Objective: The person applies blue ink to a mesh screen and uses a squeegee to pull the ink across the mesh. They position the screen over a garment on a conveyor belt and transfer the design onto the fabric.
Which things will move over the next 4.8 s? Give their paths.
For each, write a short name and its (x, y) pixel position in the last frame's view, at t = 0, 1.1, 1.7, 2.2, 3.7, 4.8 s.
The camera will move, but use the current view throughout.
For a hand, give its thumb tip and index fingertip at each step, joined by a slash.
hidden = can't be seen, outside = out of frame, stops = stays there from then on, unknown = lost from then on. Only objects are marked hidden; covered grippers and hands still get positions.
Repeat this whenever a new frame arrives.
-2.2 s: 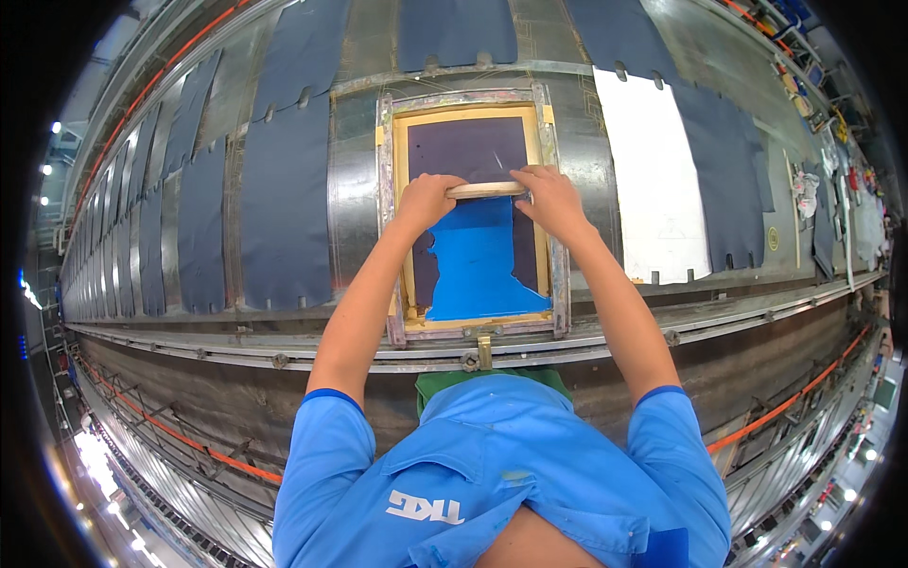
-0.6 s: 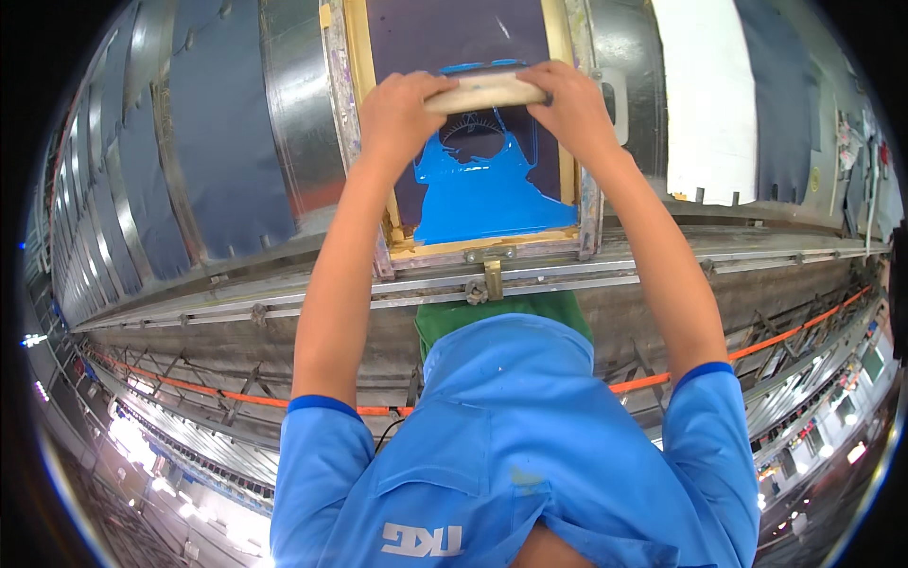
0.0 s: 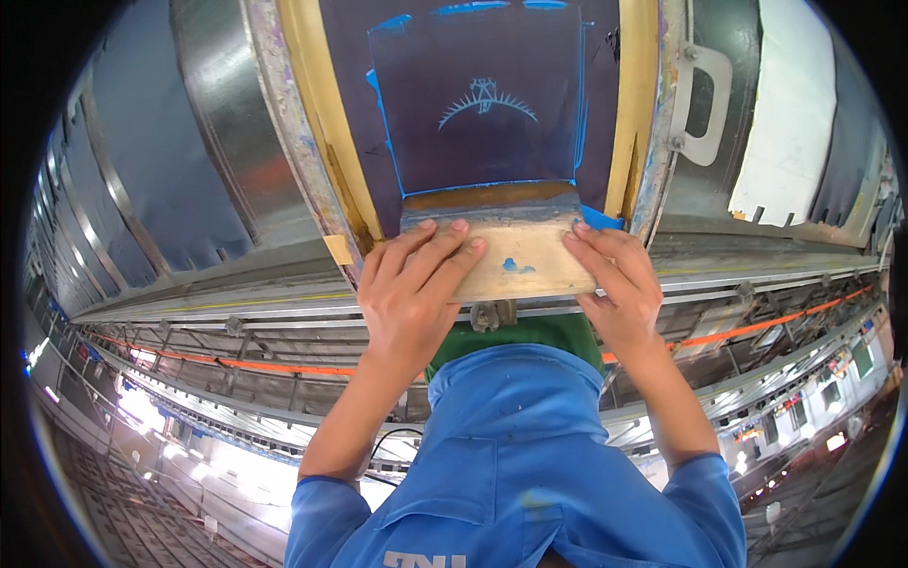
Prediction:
wooden-handled squeegee: (508, 253) (507, 260) (512, 261) (518, 248) (306, 260) (245, 254)
metal-framed mesh printing screen: (480, 82) (480, 82) (480, 82) (480, 82) (239, 114) (195, 147)
left hand: (448, 265)/(474, 244) (445, 283)/(473, 253) (458, 292)/(477, 255) (447, 263)/(480, 231) (288, 285)/(277, 260) (226, 275)/(220, 257)
right hand: (589, 281)/(573, 238) (589, 292)/(578, 244) (592, 298)/(583, 248) (604, 264)/(599, 211) outside (247, 72)/(254, 60)

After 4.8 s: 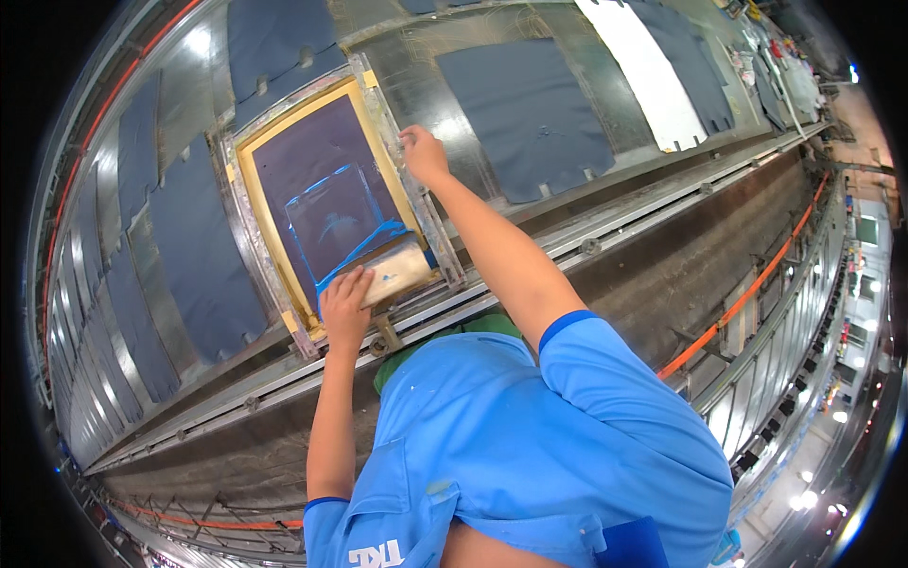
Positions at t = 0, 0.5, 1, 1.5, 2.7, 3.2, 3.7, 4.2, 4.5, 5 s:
wooden-handled squeegee: (389, 274) (349, 291) (362, 268) (344, 224) (367, 268) (331, 300) (249, 342) (228, 296) (222, 293) (215, 280)
metal-framed mesh printing screen: (332, 203) (330, 205) (334, 206) (334, 206) (337, 207) (294, 218) (227, 280) (214, 286) stops
left hand: (360, 305)/(366, 273) (335, 319)/(329, 299) (337, 285)/(346, 265) (319, 248)/(323, 225) (343, 294)/(344, 271) (314, 331)/(309, 305) (242, 363)/(239, 347) (213, 318)/(217, 299) (213, 311)/(212, 293) (206, 300)/(206, 284)
right hand: (402, 138)/(402, 136) (405, 132)/(403, 131) (398, 153)/(403, 133) (380, 219)/(361, 202) (416, 157)/(425, 139) (359, 146)/(363, 141) (264, 220)/(268, 212) (225, 261)/(227, 238) (244, 293)/(230, 277) (236, 277)/(224, 265)

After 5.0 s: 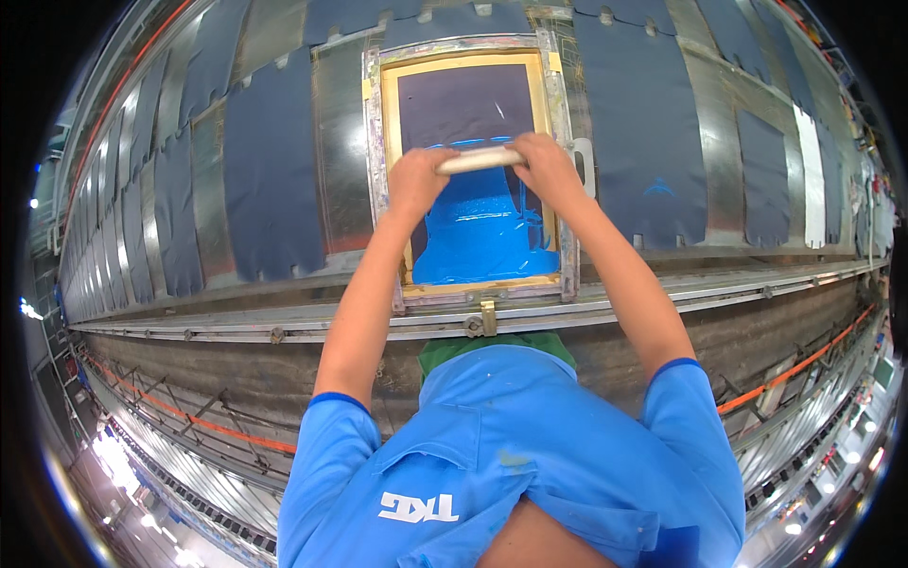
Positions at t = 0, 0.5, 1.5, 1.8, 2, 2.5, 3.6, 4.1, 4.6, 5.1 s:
wooden-handled squeegee: (480, 160) (487, 250) (324, 256) (318, 269) (311, 260) (303, 209) (311, 263) (267, 276) (206, 274) (210, 265)
metal-framed mesh printing screen: (472, 165) (472, 165) (319, 187) (299, 195) (305, 195) (297, 196) (302, 196) (269, 197) (203, 229) (205, 228)
left hand: (444, 177)/(457, 159) (453, 258)/(465, 238) (309, 279)/(309, 260) (297, 279)/(304, 261) (288, 268)/(301, 250) (284, 224)/(291, 205) (292, 274)/(294, 257) (256, 294)/(253, 275) (199, 293)/(200, 278) (195, 272)/(205, 257)
right hand: (517, 172)/(509, 151) (524, 254)/(521, 228) (409, 143)/(415, 137) (380, 153)/(386, 145) (381, 155)/(391, 147) (330, 219)/(324, 197) (371, 191)/(384, 174) (330, 148)/(338, 140) (232, 196)/(239, 189) (237, 199)/(245, 185)

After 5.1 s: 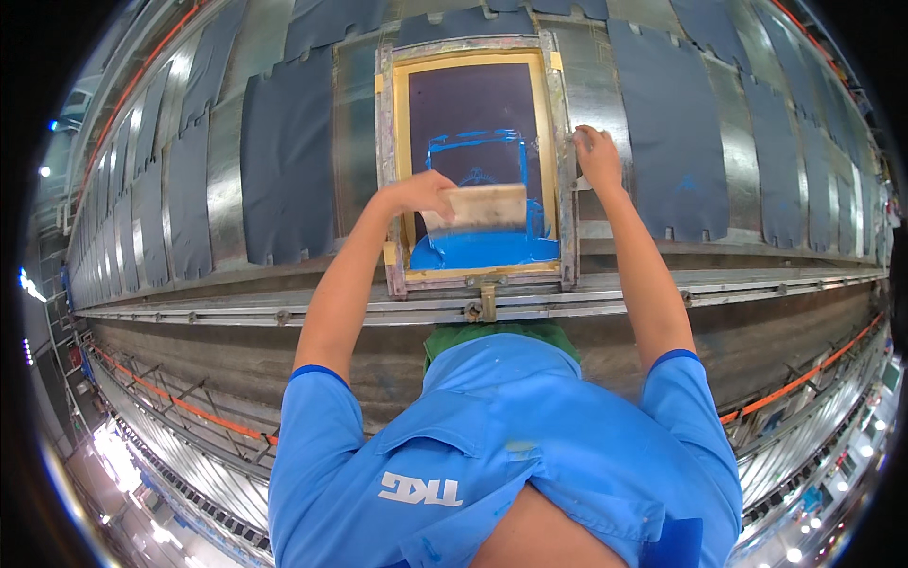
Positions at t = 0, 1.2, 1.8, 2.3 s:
wooden-handled squeegee: (478, 209) (485, 209) (489, 240) (345, 259)
metal-framed mesh printing screen: (475, 158) (475, 158) (476, 152) (332, 179)
left hand: (448, 214)/(458, 198) (453, 218)/(463, 199) (455, 258)/(468, 232) (323, 280)/(325, 256)
right hand: (574, 136)/(580, 125) (520, 218)/(514, 197) (580, 120)/(581, 117) (408, 133)/(412, 129)

